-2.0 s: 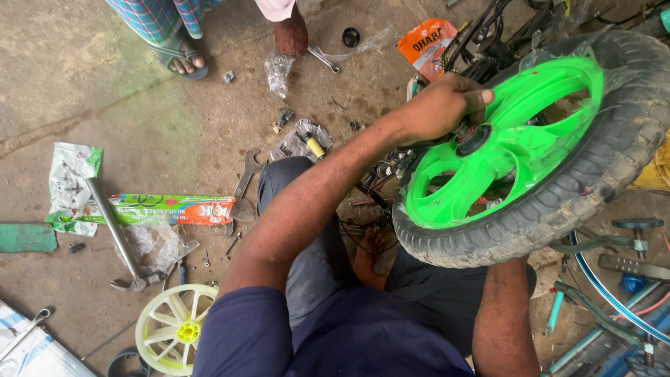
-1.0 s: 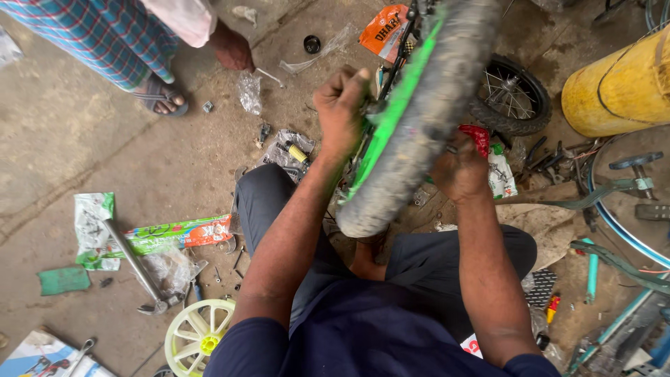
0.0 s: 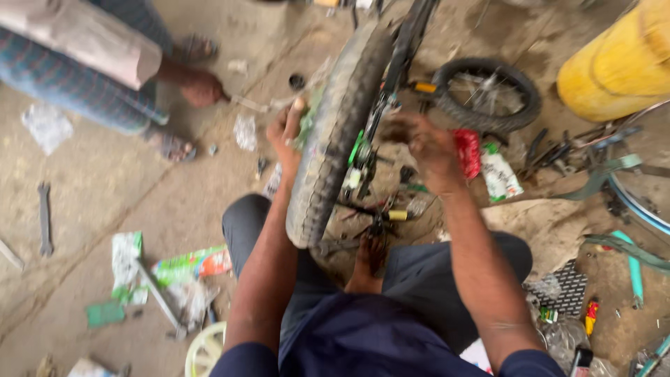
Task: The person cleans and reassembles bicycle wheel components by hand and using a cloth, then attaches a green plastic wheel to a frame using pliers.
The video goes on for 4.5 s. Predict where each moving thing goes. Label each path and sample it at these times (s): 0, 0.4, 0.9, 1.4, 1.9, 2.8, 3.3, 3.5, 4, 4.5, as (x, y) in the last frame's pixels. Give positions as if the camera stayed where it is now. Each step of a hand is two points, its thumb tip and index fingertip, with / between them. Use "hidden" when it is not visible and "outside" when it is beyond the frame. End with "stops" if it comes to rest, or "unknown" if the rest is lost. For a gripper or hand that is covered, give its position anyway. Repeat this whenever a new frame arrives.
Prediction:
green plastic wheel with black tire: (337, 136) (328, 144) (320, 170) (325, 133) (325, 152) (429, 199) (445, 210) stops
small black bicycle frame: (406, 58) (373, 88) (385, 37) (394, 74) (386, 117) (386, 149) (386, 168) stops
left hand: (299, 105)/(307, 119) (290, 109)/(298, 120) (288, 113)/(298, 115) (303, 133)/(302, 123) (303, 146)/(303, 132) (323, 174)/(322, 168) (276, 187)/(276, 187) (258, 184)/(260, 185) (230, 186)/(233, 188) (255, 174)/(259, 177)
right hand: (413, 139)/(391, 115) (280, 56)/(303, 62) (246, 57)/(256, 58) (453, 109)/(441, 111) (403, 218)/(400, 220) (341, 294)/(335, 288) (348, 285)/(342, 283) (364, 250)/(361, 248) (364, 268)/(368, 265) (370, 254)/(363, 248)

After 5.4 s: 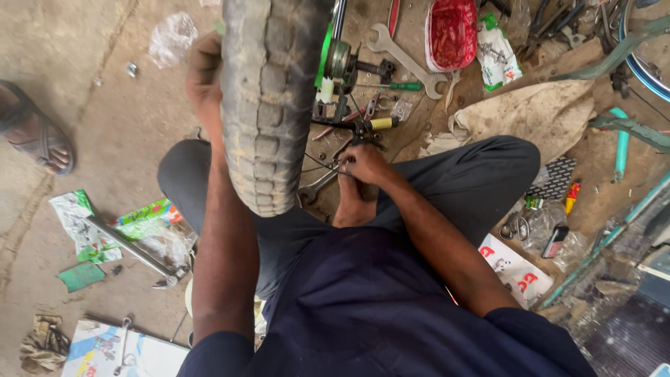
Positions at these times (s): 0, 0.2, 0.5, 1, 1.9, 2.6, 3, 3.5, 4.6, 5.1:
green plastic wheel with black tire: (274, 89) (270, 87) (249, 82) (236, 56) (287, 25) (352, 0) (351, 7) (376, 4) outside outside
small black bicycle frame: (340, 26) (339, 21) (332, 19) (338, 2) outside outside outside outside outside outside
small metal axle nut: (342, 168) (343, 171) (344, 168) (350, 143) hidden (402, 48) (395, 33) hidden hidden hidden
left hand: (232, 52)/(234, 39) (223, 23)/(225, 6) (244, 81)/(243, 67) (232, 41)/(225, 26) outside/(239, 0) outside (216, 3)/(234, 3) (220, 11)/(239, 9) (200, 7)/(244, 28) (237, 24)/outside
right hand: (342, 168)/(341, 161) (342, 175)/(341, 166) (343, 174)/(341, 165) (358, 145)/(354, 138) (423, 100)/(425, 99) (414, 52)/(414, 41) (405, 23)/(401, 11) (390, 38)/(368, 19) (439, 45)/(416, 26) (433, 39)/(407, 23)

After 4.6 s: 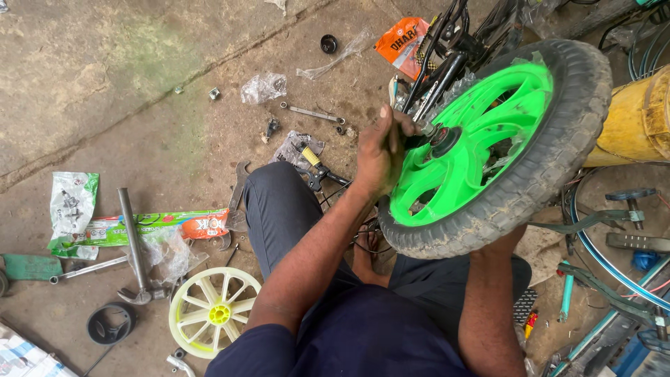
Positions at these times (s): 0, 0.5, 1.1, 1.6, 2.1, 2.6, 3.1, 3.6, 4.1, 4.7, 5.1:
green plastic wheel with black tire: (490, 149) (490, 145) (486, 146) (475, 142) (455, 144) (444, 129) (473, 114) (96, 124) (151, 238) (155, 228) (155, 228)
small black bicycle frame: (452, 58) (457, 55) (445, 55) (456, 58) (464, 46) (463, 27) (451, 46) (440, 65) (440, 65) (440, 65) (446, 42)
left hand: (390, 107)/(407, 131) (415, 130)/(431, 117) (425, 128)/(438, 115) (416, 121)/(427, 106) (397, 119)/(410, 109) (397, 112)/(399, 97) (415, 82)/(421, 70) (142, 131)/(157, 124) (141, 229)/(138, 236) (351, 135)/(332, 101) (394, 62)/(383, 75)
right hand: (525, 196)/(508, 176) (523, 191)/(503, 173) (532, 157)/(504, 140) (510, 164)/(483, 151) (497, 159)/(467, 175) (527, 148)/(510, 150) (592, 121)/(571, 127) (651, 149)/(612, 148) (317, 215)/(316, 211) (436, 165)/(437, 158) (406, 122)/(402, 120)

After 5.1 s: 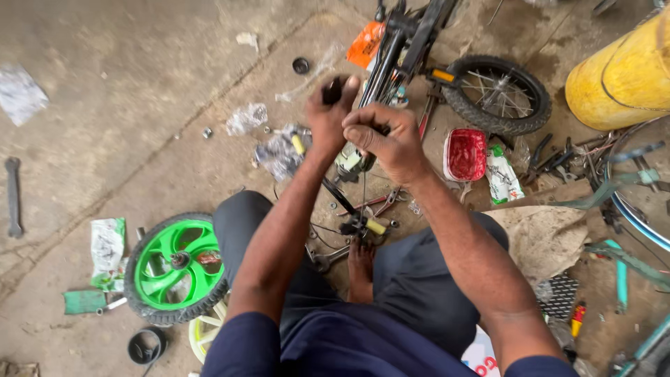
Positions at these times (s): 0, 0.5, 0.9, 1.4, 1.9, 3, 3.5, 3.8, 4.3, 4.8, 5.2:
green plastic wheel with black tire: (180, 267) (180, 267) (180, 267) (180, 267) (180, 267) (180, 267) (180, 267) (180, 267) (180, 267) (151, 228) (151, 202)
small black bicycle frame: (400, 52) (407, 38) (394, 33) (406, 25) (363, 28) (329, 112) (340, 131) (351, 138) stops
left hand: (356, 80)/(352, 93) (349, 53)/(332, 40) unknown
right hand: (354, 134)/(353, 132) (343, 116)/(333, 111) (300, 74)/(289, 74) (305, 90)/(297, 86) (310, 94)/(301, 91) (326, 74)/(331, 85) (354, 96)/(348, 109) (388, 106)/(383, 115) (352, 273)/(338, 254) (350, 238)/(346, 221) (358, 241)/(354, 234)

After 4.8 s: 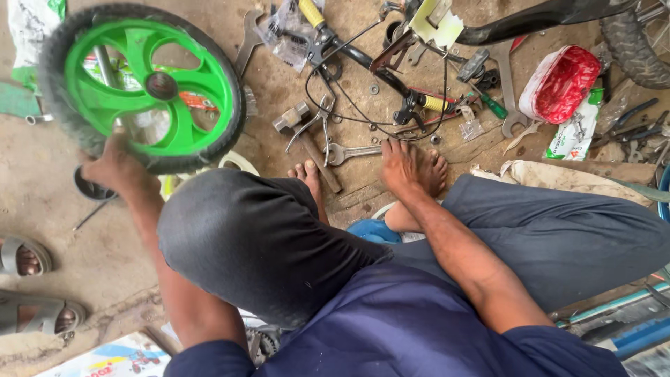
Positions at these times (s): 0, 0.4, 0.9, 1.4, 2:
green plastic wheel with black tire: (147, 88) (168, 69) (235, 72) (326, 60) (368, 25)
left hand: (120, 125)/(96, 115) (147, 120)/(98, 97) (147, 72)/(156, 74) (292, 35)/(280, 24) (320, 18)/(313, 5)
right hand: (384, 164)/(384, 142) (390, 168)/(386, 158) (380, 197)/(375, 194) (389, 183)/(392, 171) (470, 147)/(477, 142)

